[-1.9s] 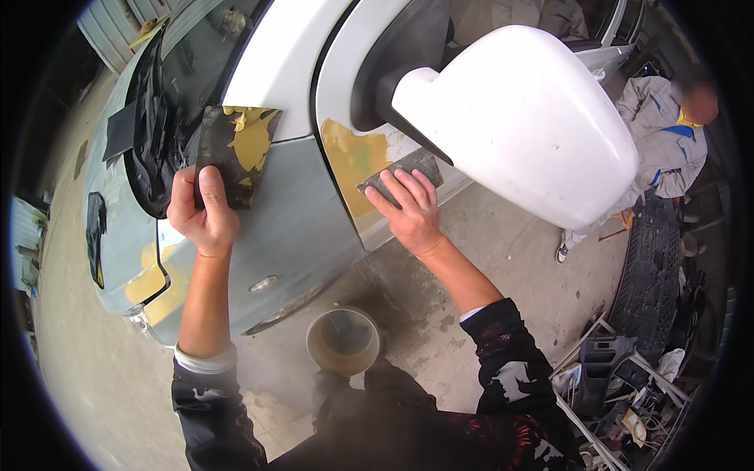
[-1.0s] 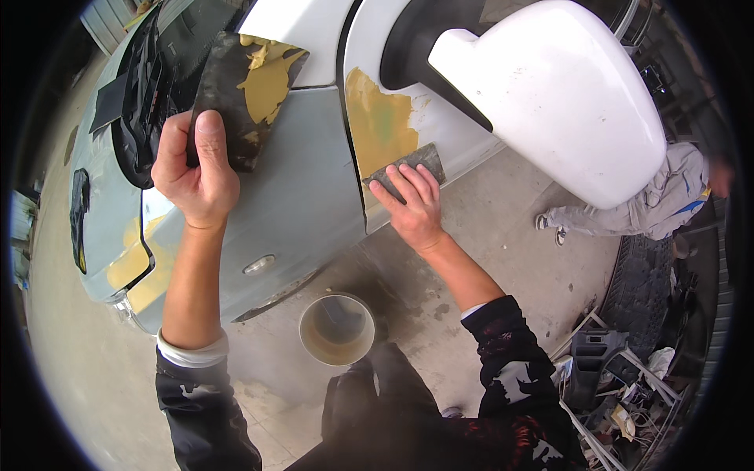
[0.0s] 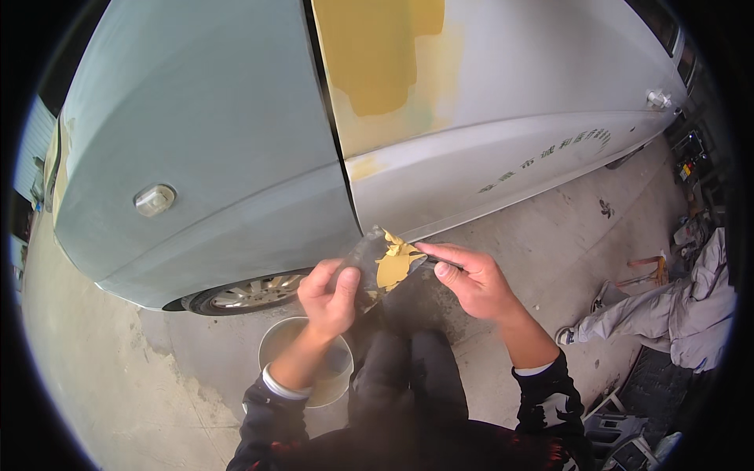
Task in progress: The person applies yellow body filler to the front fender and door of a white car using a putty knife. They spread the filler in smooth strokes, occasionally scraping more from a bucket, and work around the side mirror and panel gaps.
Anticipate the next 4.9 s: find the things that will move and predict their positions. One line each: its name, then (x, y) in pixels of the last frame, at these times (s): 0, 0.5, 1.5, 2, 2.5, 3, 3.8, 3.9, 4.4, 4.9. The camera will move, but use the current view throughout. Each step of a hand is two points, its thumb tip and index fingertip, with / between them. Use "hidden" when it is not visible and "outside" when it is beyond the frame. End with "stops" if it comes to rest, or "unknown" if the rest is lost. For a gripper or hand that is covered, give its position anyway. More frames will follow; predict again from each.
dark metal scraper loaded with yellow filler: (381, 265) (378, 271) (214, 183) (214, 185) (218, 183) (218, 182) (216, 175) stops
gray metal putty spreader: (431, 257) (431, 269) (422, 48) (419, 147) (432, 14) (419, 110) (493, 38) (480, 19) (456, 135) (427, 15)
left hand: (352, 268)/(353, 262) (360, 277)/(359, 271) (187, 203)/(194, 194) (186, 204)/(192, 194) (194, 200)/(200, 193) (192, 201)/(199, 194) (190, 193)/(196, 186) stops
right hand: (435, 265)/(417, 243) (412, 295)/(397, 292) (403, 68)/(354, 41) (418, 168)/(375, 148) (427, 30)/outside (422, 137)/(361, 112) (489, 57)/(438, 15) (476, 40)/(416, 3) (453, 158)/(411, 139) (426, 31)/outside

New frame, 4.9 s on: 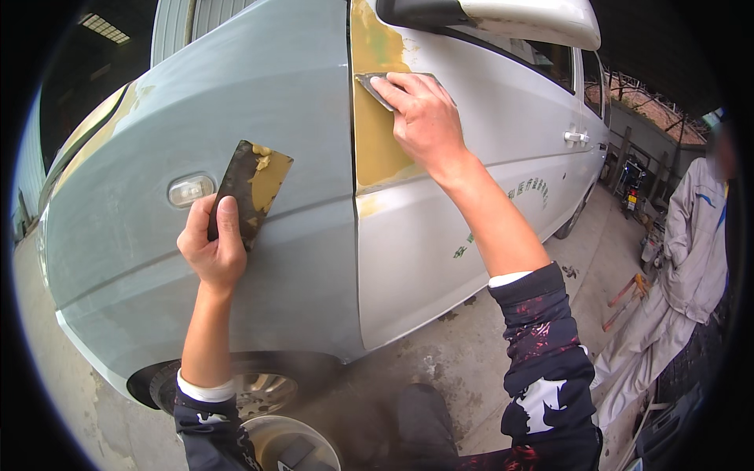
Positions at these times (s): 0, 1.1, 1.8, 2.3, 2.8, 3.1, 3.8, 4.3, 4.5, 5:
gray metal putty spreader: (403, 91) (401, 128) (416, 177) (395, 155) (409, 147) (390, 149) (402, 179) (399, 206) (407, 206) (400, 210)
right hand: (403, 103)/(377, 80) (410, 148)/(370, 121) (411, 204)/(386, 197) (397, 180)/(374, 190) (410, 170)/(386, 180) (396, 171)/(373, 182) (405, 199)/(375, 174) (401, 226)/(372, 199) (405, 227)/(381, 201) (403, 233)/(374, 206)

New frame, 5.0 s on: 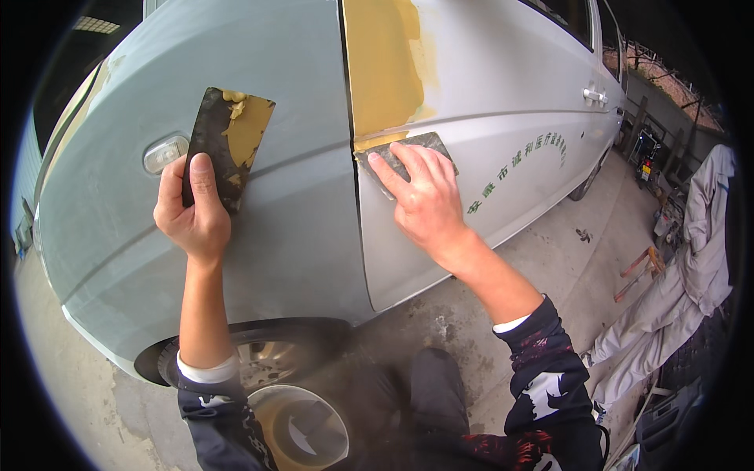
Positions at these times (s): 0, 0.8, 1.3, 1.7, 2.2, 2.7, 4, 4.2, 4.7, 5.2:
dark metal scraper loaded with yellow filler: (229, 145) (228, 145) (343, 258) (336, 259) (231, 158) (237, 160) (344, 260) (363, 277) (370, 275) (283, 208)
gray metal putty spreader: (406, 162) (401, 179) (428, 220) (420, 244) (428, 147) (421, 165) (429, 221) (420, 270) (448, 262) (438, 159)
left hand: (199, 155)/(201, 157) (199, 153)/(202, 157) (304, 254)/(306, 251) (307, 264)/(309, 257) (205, 168)/(209, 170) (211, 170)/(212, 172) (306, 258)/(310, 257) (334, 283)/(334, 277) (346, 284)/(344, 276) (257, 218)/(259, 215)
right hand: (410, 188)/(376, 158) (400, 203)/(374, 176) (441, 226)/(418, 197) (432, 253)/(412, 235) (427, 172)/(397, 147) (421, 189)/(392, 166) (436, 223)/(420, 199) (422, 264)/(405, 249) (446, 256)/(446, 250) (446, 162)/(444, 155)

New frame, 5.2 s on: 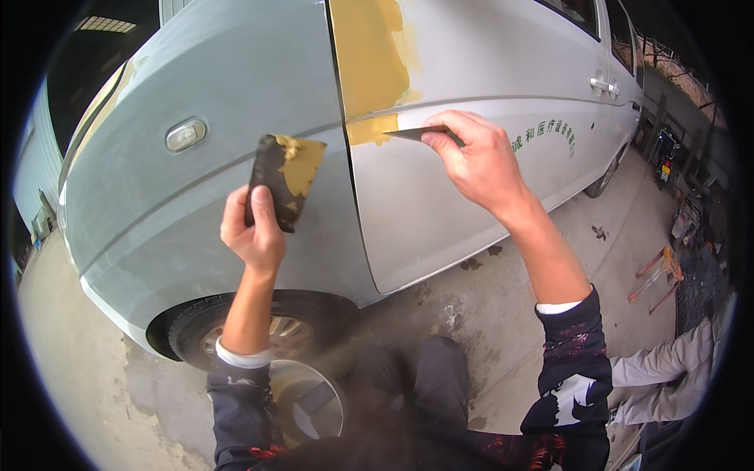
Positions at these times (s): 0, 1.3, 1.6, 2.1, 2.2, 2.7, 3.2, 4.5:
dark metal scraper loaded with yellow filler: (285, 179) (263, 137) (264, 137) (264, 136) (264, 137) (264, 137) hidden (264, 140)
gray metal putty spreader: (422, 134) (375, 111) (376, 110) (379, 103) (380, 110) (382, 109) (386, 102) (398, 134)
left hand: (261, 186)/(264, 185) (241, 145)/(241, 149) stops
right hand: (429, 137)/(428, 131) (390, 107)/(384, 105) (393, 108)/(387, 106) (395, 101)/(388, 98) (397, 106)/(389, 105) (400, 105)/(391, 107) (407, 102)/(398, 99) (396, 159)/(366, 142)

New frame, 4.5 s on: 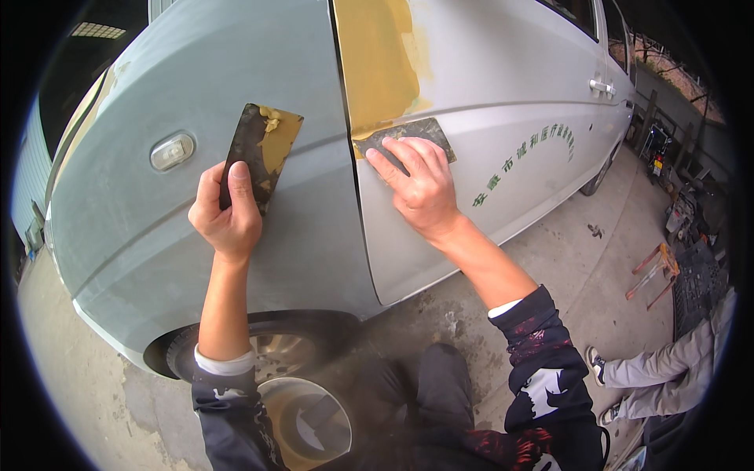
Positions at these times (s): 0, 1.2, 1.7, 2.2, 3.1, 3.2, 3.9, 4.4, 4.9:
dark metal scraper loaded with yellow filler: (260, 154) (263, 156) (264, 155) (264, 155) (265, 156) (263, 155) (264, 156) (264, 156) (280, 179)
gray metal putty spreader: (405, 145) (402, 141) (403, 147) (402, 147) (428, 130) (427, 123) (416, 129) (409, 130) (443, 193)
left hand: (237, 162)/(236, 165) (240, 163)/(237, 166) (240, 163)/(238, 166) (240, 162)/(238, 164) (241, 162)/(238, 165) (240, 162)/(239, 165) (240, 162)/(239, 166) (240, 161)/(239, 164) (263, 193)/(266, 194)
right hand: (402, 171)/(372, 154) (403, 171)/(368, 147) (402, 171)/(369, 150) (401, 176)/(367, 155) (430, 164)/(395, 139) (430, 155)/(396, 130) (416, 159)/(385, 138) (407, 158)/(374, 138) (451, 197)/(438, 169)

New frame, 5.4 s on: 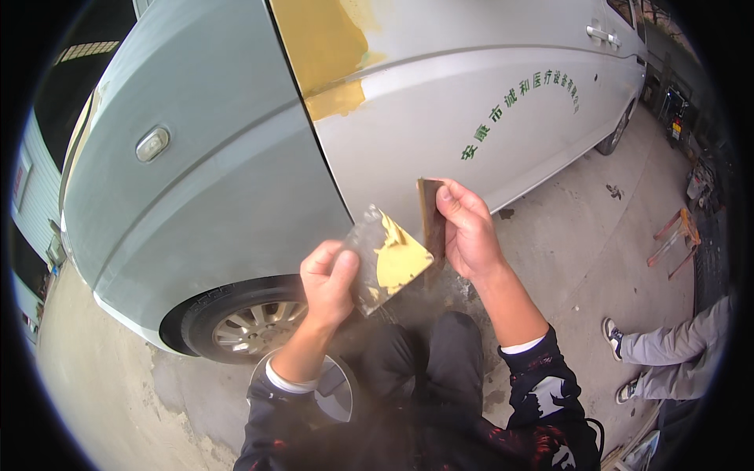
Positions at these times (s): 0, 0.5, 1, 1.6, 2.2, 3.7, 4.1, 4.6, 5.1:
dark metal scraper loaded with yellow filler: (384, 258) (383, 195) outside (75, 192) (72, 238) (82, 267) (79, 268) (83, 280) (78, 278)
gray metal putty spreader: (431, 218) (453, 222) outside (306, 151) (316, 125) (345, 121) (342, 87) (349, 108) (345, 104)
left hand: (352, 257)/(360, 254) (346, 195)/(351, 194) outside/(332, 2) (55, 176)/(68, 202) (57, 211)/(67, 232) (62, 238)/(77, 263) (60, 240)/(71, 266) (62, 250)/(77, 276) (60, 253)/(72, 279)
right hand: (436, 191)/(409, 186) (451, 197)/(441, 184) outside (326, 148)/(315, 144) (302, 117)/(322, 118) (346, 114)/(352, 113) (330, 76)/(345, 79) (342, 100)/(352, 105) (334, 93)/(342, 100)

